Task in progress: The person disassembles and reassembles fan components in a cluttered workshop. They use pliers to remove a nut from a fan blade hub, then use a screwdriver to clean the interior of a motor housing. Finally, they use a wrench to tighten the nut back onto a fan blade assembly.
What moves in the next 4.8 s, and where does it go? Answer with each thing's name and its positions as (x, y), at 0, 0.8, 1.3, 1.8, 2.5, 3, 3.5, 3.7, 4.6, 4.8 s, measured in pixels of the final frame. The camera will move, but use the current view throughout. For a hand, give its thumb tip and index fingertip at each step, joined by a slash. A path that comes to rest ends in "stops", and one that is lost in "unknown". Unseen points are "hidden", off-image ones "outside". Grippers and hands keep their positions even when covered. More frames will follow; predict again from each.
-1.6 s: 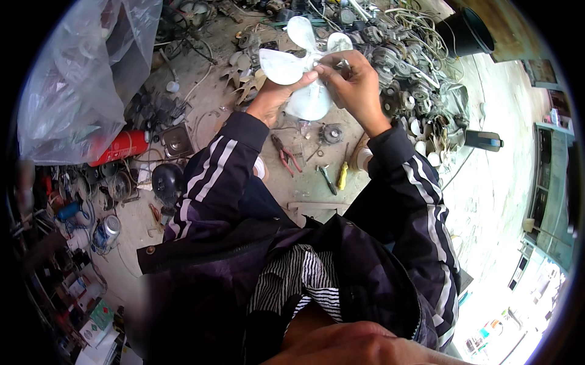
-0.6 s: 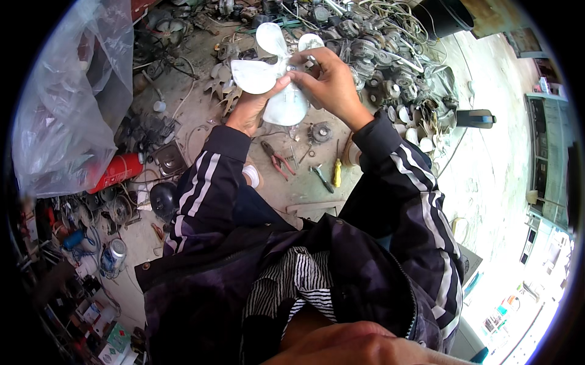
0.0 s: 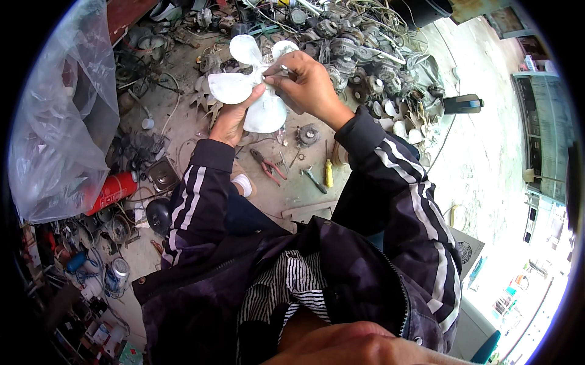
white five-blade fan: (259, 77) (259, 75) (262, 74) (263, 75) (262, 74) (252, 70) (423, 114) hidden hidden hidden
round grey finned motor: hidden hidden hidden hidden hidden hidden (261, 77) (260, 79) (240, 67) (240, 63)
small steel wrench: (282, 70) (284, 69) (289, 61) (289, 67) (324, 61) (319, 60) hidden hidden hidden hidden
left hand: (264, 88)/(259, 77) (264, 85)/(263, 75) (265, 85)/(262, 73) (267, 86)/(266, 76) (256, 83)/(259, 74) (242, 77)/(250, 68) (252, 78)/(255, 70) (253, 81)/(258, 74) (237, 73)/(237, 61) (240, 67)/(237, 55)
right hand: (270, 83)/(271, 70) (273, 80)/(270, 69) (277, 67)/(275, 63) (272, 84)/(283, 74) (325, 35)/(309, 42) (300, 61)/(306, 70) (425, 130)/(427, 141) (417, 162)/(415, 165) unknown

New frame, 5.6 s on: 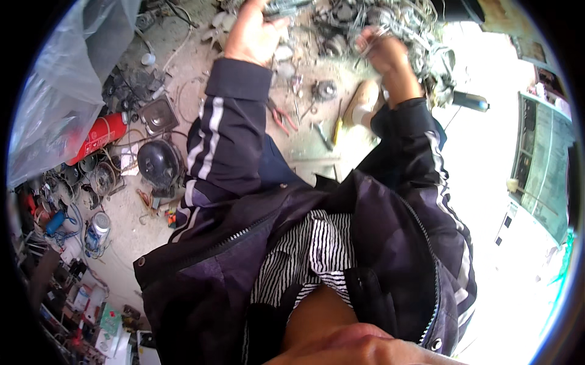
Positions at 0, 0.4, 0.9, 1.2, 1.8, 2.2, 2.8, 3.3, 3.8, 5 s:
round grey finned motor: (288, 6) (302, 11) (319, 18) (326, 5) outside outside outside (306, 14) (314, 23) (321, 22)
silver open-end wrench: (367, 50) (320, 134) (315, 128) stops
red-handled pliers: (279, 116) (279, 116) (279, 107) (291, 101) (339, 80) (412, 29) (389, 26) (381, 33) (377, 34) (377, 39)
left hand: (284, 0)/outside outside (309, 7)/(312, 1) (321, 11)/(317, 5) outside outside outside (302, 24)/outside (312, 35)/(293, 0) (322, 32)/(304, 2)
right hand: (373, 29)/(365, 28) (318, 129)/(315, 133) (273, 116)/(285, 120) (276, 111)/(283, 110) (345, 75)/(335, 71) (422, 26)/(356, 22) (347, 51)/(330, 41) (347, 62)/(339, 46) (348, 59)/(346, 33) (345, 50)/(350, 51)

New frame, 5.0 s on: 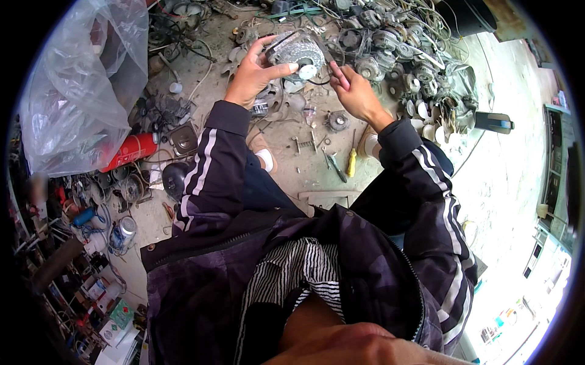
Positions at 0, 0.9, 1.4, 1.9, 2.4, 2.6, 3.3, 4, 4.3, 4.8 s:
round grey finned motor: (296, 57) (268, 39) (273, 39) (319, 73) (412, 62) hidden hidden hidden hidden hidden
red-handled pliers: (335, 67) (334, 79) (334, 66) (338, 93) (408, 79) (396, 80) (301, 103) (296, 89) (322, 72) (354, 43)
pale yellow fan with motor: (259, 74) (259, 74) (259, 74) (259, 74) (259, 74) (259, 74) (259, 74) (259, 74) (268, 55) outside
left hand: (295, 67)/(281, 38) (255, 41)/(261, 41) (258, 42)/(264, 41) (309, 66)/(297, 64) (299, 52)/(282, 46) (272, 34)/(263, 29) (163, 52)/(169, 46) (172, 44)/(179, 38) (179, 39)/(189, 34) (259, 23)/(265, 27)
right hand: (332, 80)/(339, 80) (334, 82)/(315, 71) (325, 72)/(330, 53) (331, 74)/(333, 77) (418, 63)/(412, 66) (398, 70)/(395, 72) (301, 118)/(304, 117) (291, 95)/(297, 99) (315, 81)/(314, 68) (354, 57)/(345, 51)

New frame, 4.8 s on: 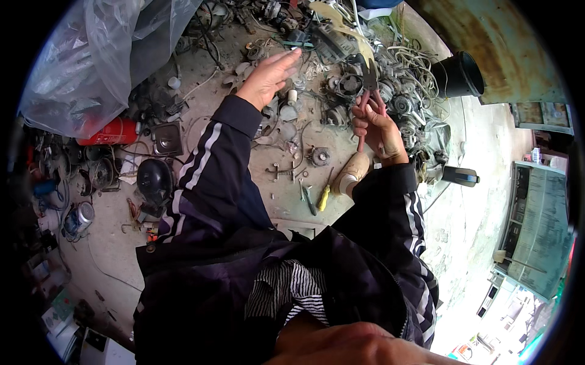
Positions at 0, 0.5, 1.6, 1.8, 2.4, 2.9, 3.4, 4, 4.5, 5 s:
silver open-end wrench: (302, 190) (302, 190) (302, 190) (302, 190) (317, 159) (332, 129) (383, 103) (364, 88) (360, 92) (358, 94)
red-handled pliers: (370, 93) (357, 101) (331, 166) (329, 175) stops
pale yellow fan with motor: (336, 29) (317, 39) hidden hidden (306, 80) (318, 55) (321, 55) (319, 70) stops
left hand: (300, 49)/(295, 53) (286, 43)/(300, 54) (259, 35)/(290, 45) (267, 37)/(296, 47) (306, 45)/(325, 49) (283, 43)/(303, 58) (293, 44)/(319, 58) (300, 57)/(322, 62) (292, 55)/(312, 61) (292, 55)/(313, 61)
right hand: (369, 106)/(361, 98) (345, 119)/(340, 110) (314, 171)/(320, 167) (301, 184)/(302, 184) (299, 185)/(300, 187) (327, 126)/(332, 130) (385, 100)/(373, 100) (353, 99)/(341, 109) (343, 100)/(329, 107) (342, 101)/(327, 108)

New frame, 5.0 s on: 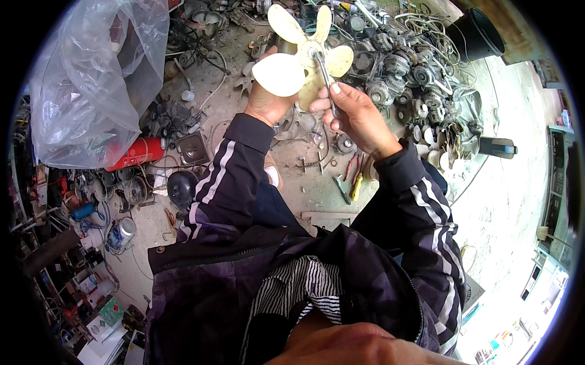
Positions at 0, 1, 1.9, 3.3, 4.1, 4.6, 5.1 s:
silver open-end wrench: (326, 78) (328, 79) (331, 78) (349, 62) (323, 74) (335, 75) (339, 63)
pale yellow fan with motor: (311, 54) (316, 55) (320, 58) (307, 57) (308, 56) (315, 65) (305, 56)
left hand: (271, 50)/(297, 50) (277, 52)/(304, 53) (312, 71)/(317, 65) (305, 68)/(303, 60) (308, 67)/(301, 58) (312, 76)/(303, 64) (303, 67)/(298, 56)
right hand: (335, 86)/(321, 97) (337, 86)/(321, 96) (340, 87)/(337, 105) (366, 71)/(352, 78) (338, 87)/(328, 96) (349, 82)/(345, 90) (359, 72)/(347, 79)

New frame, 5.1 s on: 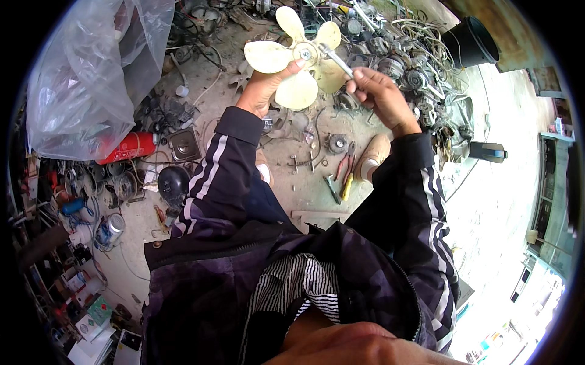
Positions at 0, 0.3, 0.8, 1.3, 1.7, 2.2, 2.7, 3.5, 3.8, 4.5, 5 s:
silver open-end wrench: (339, 62) (322, 73) (322, 76) (324, 78) (346, 72) (325, 70) (323, 76) (323, 77) (331, 77) (324, 70) (325, 80)
pale yellow fan with motor: (305, 54) (305, 54) (308, 54) (312, 56) (323, 76) (302, 52) (306, 53) (308, 56) (311, 63) (305, 55) (311, 57)
left hand: (304, 64)/(298, 54) (303, 62)/(298, 53) (307, 64)/(298, 53) (311, 67)/(302, 57) (320, 87)/(310, 72) (300, 61)/(295, 51) (306, 63)/(296, 51) (308, 66)/(300, 56) (310, 74)/(301, 63) (302, 62)/(299, 55) (313, 69)/(301, 59)
right hand: (357, 72)/(345, 78) (337, 86)/(328, 92) (331, 89)/(323, 95) (331, 90)/(324, 99) (358, 69)/(357, 67) (341, 80)/(331, 85) (333, 87)/(323, 92) (331, 86)/(324, 93) (339, 86)/(334, 89) (335, 81)/(327, 89) (330, 87)/(321, 96)

